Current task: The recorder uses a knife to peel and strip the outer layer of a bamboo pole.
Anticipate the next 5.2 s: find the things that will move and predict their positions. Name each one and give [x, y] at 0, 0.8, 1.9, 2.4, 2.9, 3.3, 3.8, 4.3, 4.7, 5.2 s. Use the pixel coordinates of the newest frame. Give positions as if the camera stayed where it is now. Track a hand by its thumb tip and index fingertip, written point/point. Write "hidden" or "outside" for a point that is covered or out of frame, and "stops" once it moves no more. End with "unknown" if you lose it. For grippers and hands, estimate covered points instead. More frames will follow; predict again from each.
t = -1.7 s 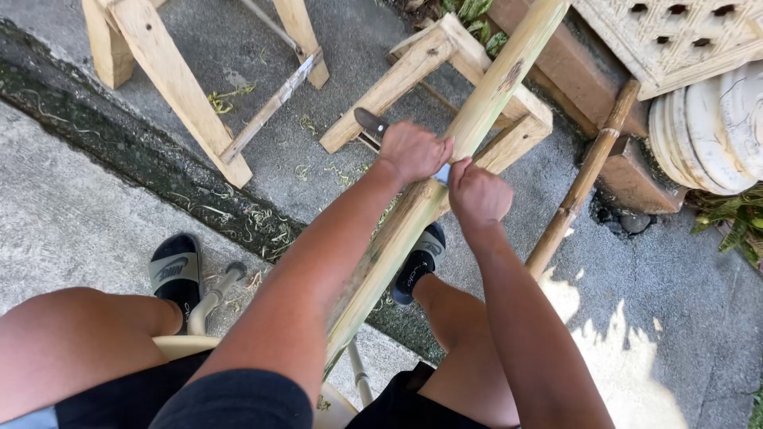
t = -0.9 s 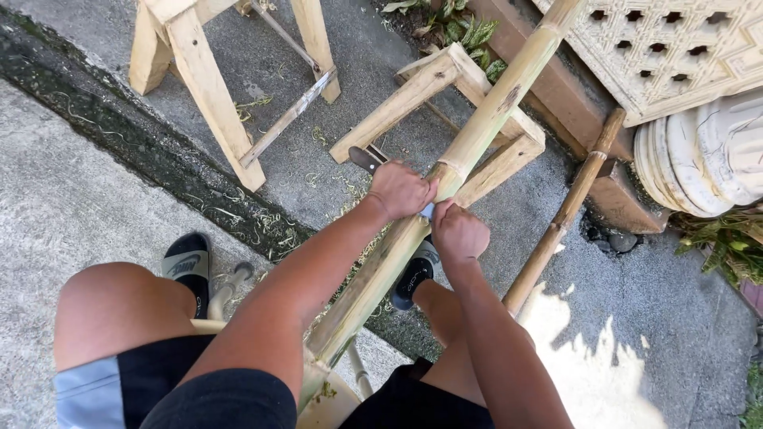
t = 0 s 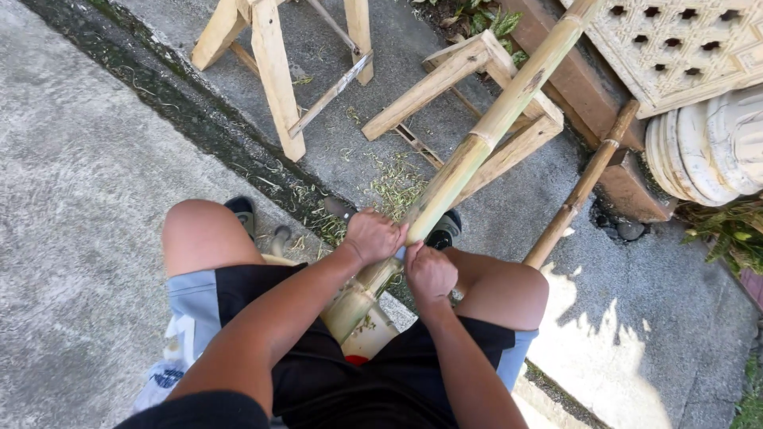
knife with dark wooden handle: [379, 238] [402, 197] [398, 196] [400, 198] [389, 205] [380, 218] [368, 229] [368, 230] [366, 237] [355, 246]
left hand: [405, 227]/[380, 245] [424, 186]/[394, 206] [422, 187]/[393, 203] [421, 188]/[392, 208] [411, 198]/[381, 218] [399, 206]/[372, 227] [390, 218]/[363, 238] [388, 221]/[359, 239] [385, 227]/[357, 244] [375, 238]/[348, 257]
right hand: [417, 242]/[416, 262] [414, 217]/[430, 221] [413, 218]/[428, 221] [415, 217]/[430, 220] [403, 226]/[420, 230] [395, 237]/[411, 240] [382, 248]/[396, 250] [382, 250]/[398, 254] [381, 257]/[396, 262] [372, 269]/[385, 270]

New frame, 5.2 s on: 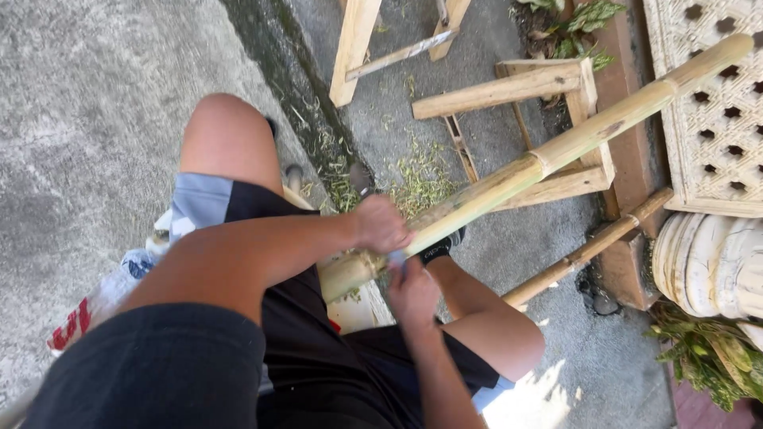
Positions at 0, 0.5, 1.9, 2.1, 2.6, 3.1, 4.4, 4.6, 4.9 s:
knife with dark wooden handle: [389, 235] [378, 240] [406, 235] [395, 237] [400, 233] [390, 240] [374, 243] [372, 243] [401, 239]
left hand: [413, 236]/[378, 243] [402, 241]/[371, 244] [429, 233]/[399, 235] [419, 240]/[389, 240] [423, 236]/[389, 240] [415, 239]/[382, 246] [404, 242]/[368, 250] [396, 244]/[359, 251] [425, 238]/[394, 244]
right hand: [395, 265]/[406, 271] [383, 268]/[395, 275] [413, 261]/[424, 272] [398, 265]/[412, 275] [405, 261]/[416, 273] [397, 267]/[410, 278] [382, 270]/[394, 278] [376, 271]/[388, 278] [409, 264]/[421, 276]

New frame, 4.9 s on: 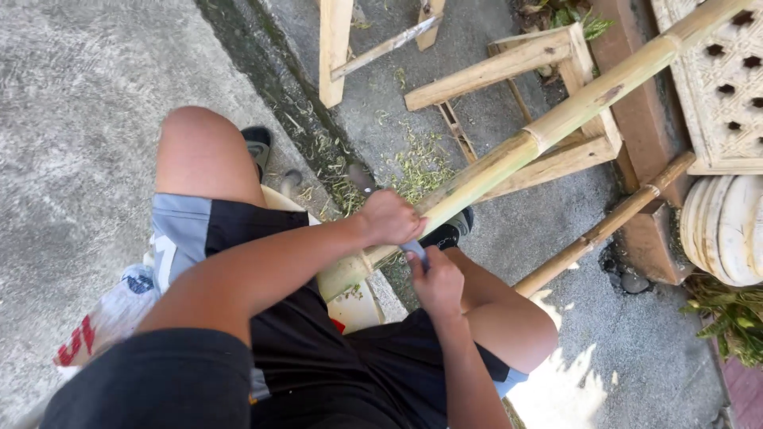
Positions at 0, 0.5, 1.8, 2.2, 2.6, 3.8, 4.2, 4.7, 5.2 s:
knife with dark wooden handle: [399, 229] [397, 228] [427, 214] [409, 221] [412, 220] [400, 221] [403, 219] [407, 220] [393, 221]
left hand: [424, 225]/[393, 235] [425, 226]/[395, 232] [448, 244]/[423, 216] [418, 237]/[410, 215] [424, 234]/[410, 215] [415, 236]/[396, 216] [415, 235]/[399, 214] [414, 233]/[393, 214] [409, 237]/[387, 219]
right hand: [409, 253]/[424, 264] [403, 253]/[416, 265] [430, 243]/[436, 245] [416, 246]/[421, 249] [416, 242]/[418, 243] [399, 245]/[404, 250] [401, 241]/[403, 250] [414, 240]/[418, 247] [393, 244]/[393, 253]

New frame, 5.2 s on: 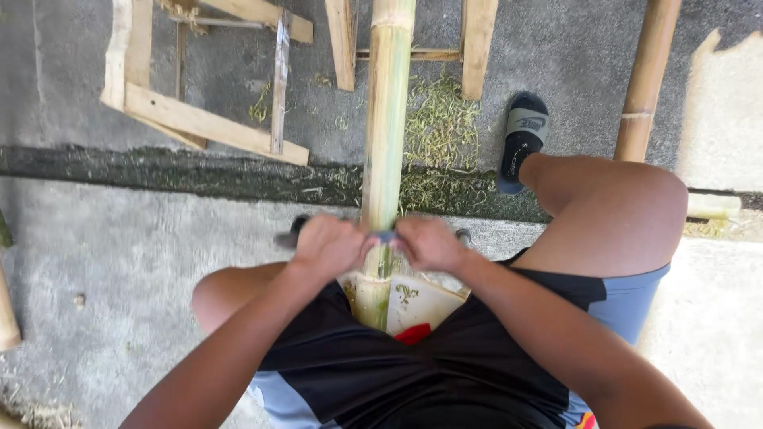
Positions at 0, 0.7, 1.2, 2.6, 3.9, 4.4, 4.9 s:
left hand: [378, 239]/[349, 249] [374, 244]/[356, 247] [374, 231]/[352, 228] [369, 243]/[351, 243] [369, 236]/[348, 236] [369, 244]/[345, 246] [372, 234]/[342, 240]

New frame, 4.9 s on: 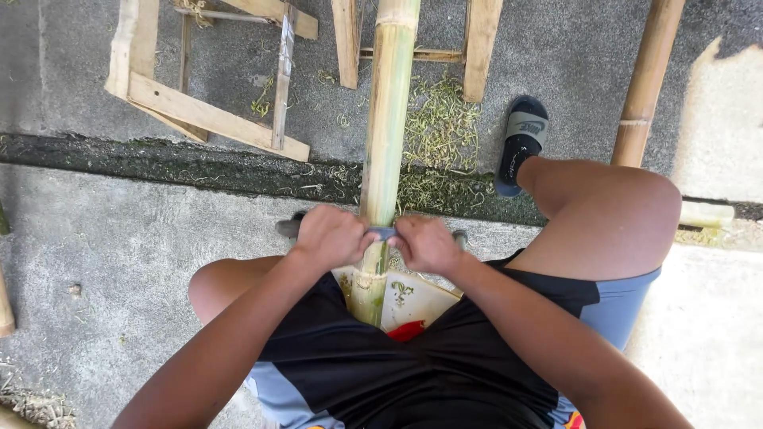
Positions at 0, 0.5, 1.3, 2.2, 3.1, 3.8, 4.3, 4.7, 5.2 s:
knife with dark wooden handle: [364, 232] [362, 240] [366, 239] [363, 257] [372, 229] [373, 244] [369, 234] [388, 184] [374, 221]
left hand: [378, 236]/[348, 241] [373, 242]/[349, 248] [376, 247]/[356, 247] [374, 261]/[353, 259] [384, 233]/[361, 242] [380, 251]/[361, 254] [378, 239]/[357, 237] [356, 220]/[344, 198] [361, 200]/[373, 200]
right hand: [390, 238]/[402, 235] [395, 248]/[402, 248] [395, 239]/[401, 239] [390, 253]/[400, 248] [397, 243]/[408, 240] [400, 245]/[408, 247] [395, 246]/[405, 247] [398, 209]/[416, 218] [399, 233]/[406, 223]

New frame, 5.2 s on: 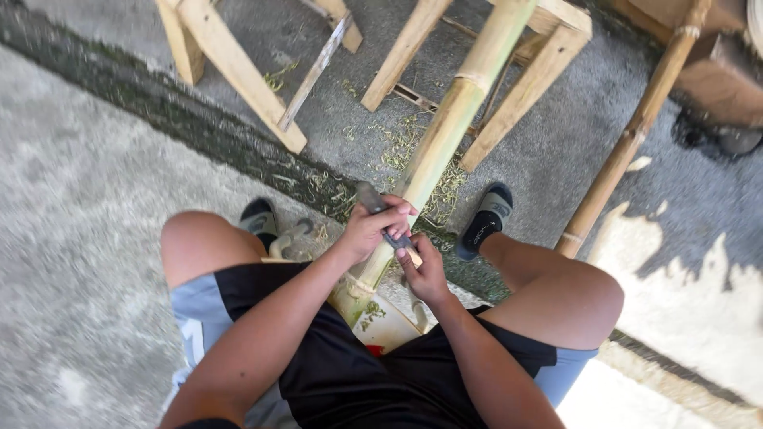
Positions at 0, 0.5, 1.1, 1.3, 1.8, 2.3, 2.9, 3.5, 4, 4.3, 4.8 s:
knife with dark wooden handle: [391, 231] [400, 229] [400, 236] [402, 240] [402, 238] [397, 251] [383, 262] [375, 271] [371, 272] [392, 239] [381, 230]
left hand: [404, 209]/[412, 214] [421, 225]/[415, 239] [417, 235]/[417, 245] [418, 234]/[409, 252] [418, 237]/[409, 252] [411, 248]/[409, 259] [399, 254]/[405, 253] [393, 259]/[390, 273] [384, 258]/[387, 268] [412, 235]/[410, 250] [394, 215]/[395, 230]
right hand: [398, 252]/[404, 247] [428, 224]/[410, 232] [408, 233]/[412, 234] [406, 235]/[412, 237] [405, 238]/[410, 234] [413, 241]/[404, 250] [379, 255]/[392, 257] [377, 265]/[382, 257] [376, 265]/[387, 249] [402, 233]/[409, 231] [425, 207]/[414, 230]

